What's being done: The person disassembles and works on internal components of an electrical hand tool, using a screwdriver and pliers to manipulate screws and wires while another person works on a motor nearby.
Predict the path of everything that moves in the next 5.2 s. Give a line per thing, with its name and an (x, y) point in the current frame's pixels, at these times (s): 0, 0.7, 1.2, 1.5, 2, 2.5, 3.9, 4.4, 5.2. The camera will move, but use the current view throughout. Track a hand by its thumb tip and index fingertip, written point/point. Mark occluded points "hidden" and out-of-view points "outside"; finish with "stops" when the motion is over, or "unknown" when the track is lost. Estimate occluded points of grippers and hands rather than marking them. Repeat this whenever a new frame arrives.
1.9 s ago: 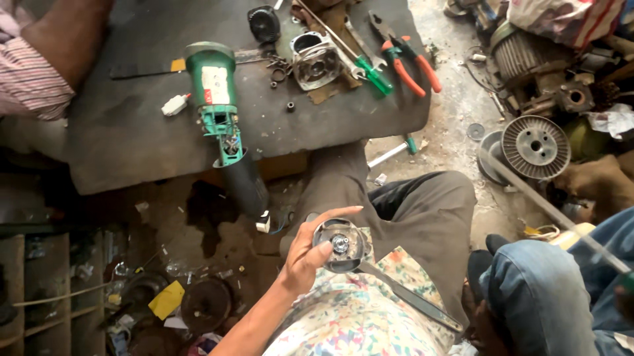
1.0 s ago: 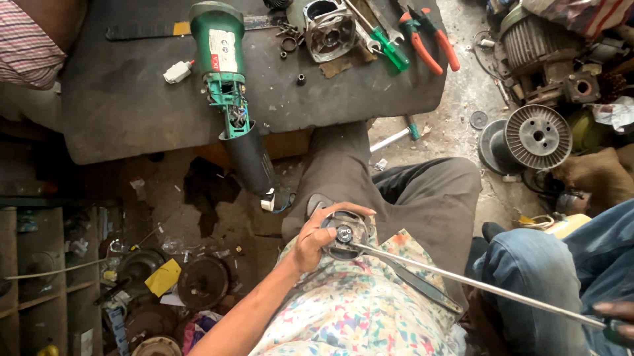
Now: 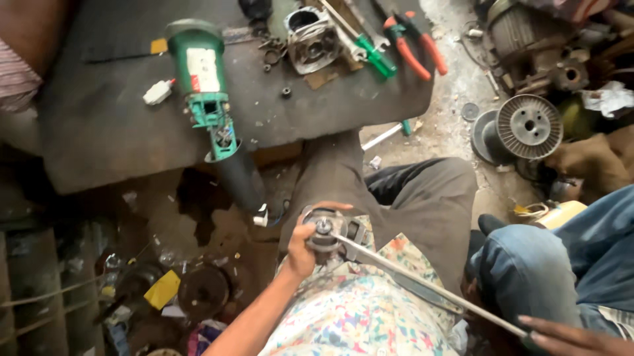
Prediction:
motor armature with round metal bearing plate: (324, 229) (339, 235) (333, 226) (341, 234) (355, 235) (357, 189) (301, 139) (305, 91) (297, 83)
long screwdriver with dark green handle: (461, 303) (491, 253) (464, 298) (482, 296) (494, 249) (425, 222) outside outside (380, 184)
left hand: (316, 228)/(350, 212) (328, 237)/(358, 218) (324, 227)/(356, 213) (329, 231)/(360, 215) (338, 227)/(375, 212) (358, 220)/(376, 143) (306, 181)/(330, 104) (307, 133)/(329, 62) (299, 115)/(284, 32)
right hand: (559, 336)/(531, 324) (574, 278)/(548, 245) outside/(540, 331) (558, 330)/(529, 315) (587, 300)/(563, 278) (463, 292)/(451, 252) (275, 43)/(258, 28) (348, 61)/(343, 32) (409, 236)/(406, 203)

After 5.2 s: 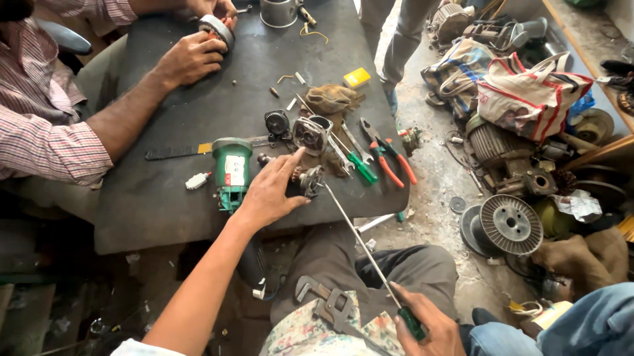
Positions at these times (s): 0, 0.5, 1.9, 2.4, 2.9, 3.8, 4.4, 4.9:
motor armature with round metal bearing plate: (308, 180) (307, 183) (312, 178) (314, 179) (313, 171) (313, 172) (316, 172) (324, 171)
long screwdriver with dark green handle: (374, 265) (375, 266) (403, 211) (384, 250) (367, 250) (400, 186) (387, 226) (385, 174)
left hand: (308, 204)/(301, 145) (305, 206)/(300, 161) (311, 196)/(309, 158) (310, 195)/(311, 155) (315, 191)/(307, 152) (314, 188)/(310, 154) (314, 188)/(312, 156) (308, 178)/(325, 153)
right hand: (401, 317)/(397, 285) (402, 313)/(398, 284) (448, 231)/(426, 217) (410, 293)/(400, 261) (391, 304)/(388, 272) (450, 207)/(422, 187) (427, 266)/(413, 243) (394, 219)/(396, 199)

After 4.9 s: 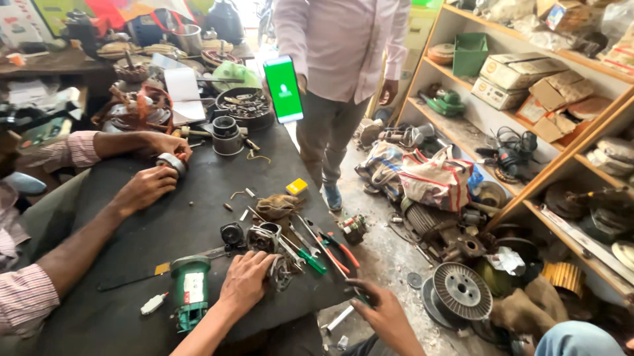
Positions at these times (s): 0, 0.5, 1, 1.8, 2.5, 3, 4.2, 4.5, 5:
motor armature with round metal bearing plate: (278, 272) (273, 280) (265, 292) (267, 281) (259, 284) (269, 270) stops
long screwdriver with dark green handle: (335, 262) (313, 251) (335, 282) (349, 303) (348, 332) (344, 322) (304, 234) (334, 264) (314, 229)
left hand: (264, 282)/(276, 254) (258, 275)/(275, 260) (267, 311)/(267, 261) (261, 307)/(274, 262) (257, 302)/(256, 252) (270, 297)/(265, 247) (280, 292)/(270, 242) stops
right hand: (352, 305)/(350, 284) (327, 284)/(324, 271) (350, 326)/(346, 312) outside/(361, 338) outside/(375, 346) outside/(375, 334) (333, 229)/(325, 223) (371, 281)/(357, 262) (347, 227)/(333, 215)

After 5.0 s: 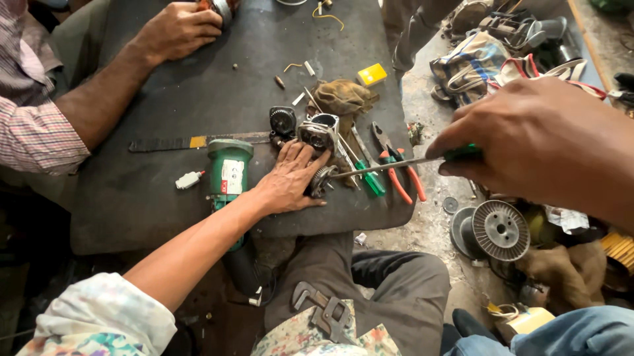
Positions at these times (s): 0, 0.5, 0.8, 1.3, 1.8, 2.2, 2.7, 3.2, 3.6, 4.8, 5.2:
motor armature with round metal bearing plate: (321, 181) (323, 179) (322, 179) (323, 178) (320, 173) (319, 174) (319, 171) (317, 170) (316, 170) (304, 185) (287, 174)
long screwdriver with dark green handle: (406, 162) (414, 210) (410, 158) (416, 215) (414, 256) (410, 272) (428, 244) (405, 266) (402, 273) (395, 171) (385, 174)
left hand: (322, 206)/(328, 150) (323, 205)/(328, 147) (324, 205)/(328, 147) (324, 204)/(328, 145) (324, 196)/(321, 143) (325, 195)/(320, 137) (300, 176)/(322, 139) (298, 169)/(319, 135) (297, 169)/(318, 135) (304, 191)/(314, 153) (295, 184)/(301, 160)
right hand: (456, 177)/(439, 153) (475, 265)/(452, 226) (453, 187)/(433, 164) (456, 261)/(444, 230) (432, 292)/(429, 265) (414, 299)/(415, 276) (438, 262)/(425, 247) (397, 303)/(395, 277) (390, 304)/(389, 279) (392, 195)/(383, 176) (381, 194)/(375, 171)

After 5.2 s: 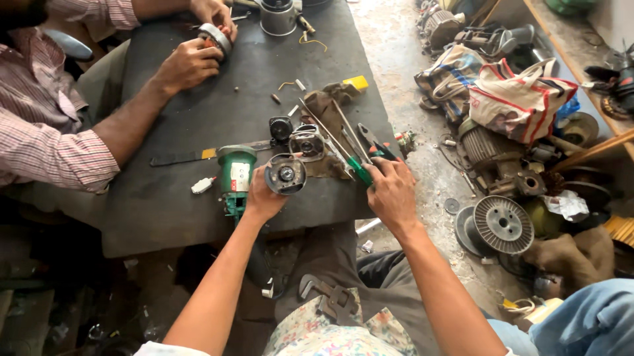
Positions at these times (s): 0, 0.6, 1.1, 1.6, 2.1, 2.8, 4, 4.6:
small yellow-handled screwdriver: hidden hidden hidden (353, 164) (338, 154) (338, 159) (302, 177) (292, 167)
right hand: (373, 185)/(365, 165) (336, 179)/(330, 158) (359, 187)/(347, 166) (361, 170)/(361, 155) (348, 163)/(345, 153) (347, 187)/(338, 158) (316, 186)/(308, 175) (305, 180)/(291, 168)

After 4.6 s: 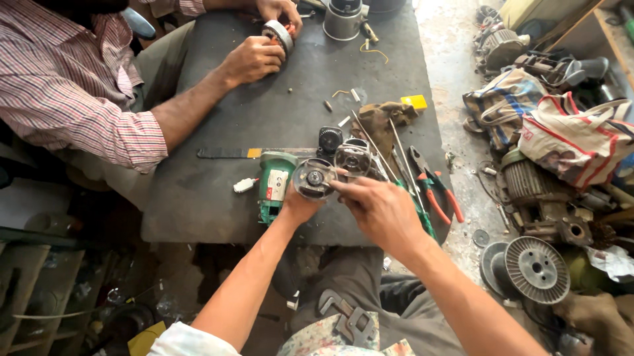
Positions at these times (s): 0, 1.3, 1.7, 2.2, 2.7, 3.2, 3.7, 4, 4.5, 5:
motor armature with round metal bearing plate: (314, 178) (325, 181) (322, 181) (320, 176) (327, 179) (325, 183) (318, 180) (312, 188) (321, 190) (322, 182)
left hand: (333, 188)/(340, 175) (338, 189)/(342, 177) (337, 188)/(339, 177) (331, 188)/(320, 171) (336, 191)/(336, 177) (336, 192)/(341, 180) (332, 202)/(327, 159) (321, 204)/(318, 154) (334, 223)/(339, 163) (340, 208)/(337, 152)

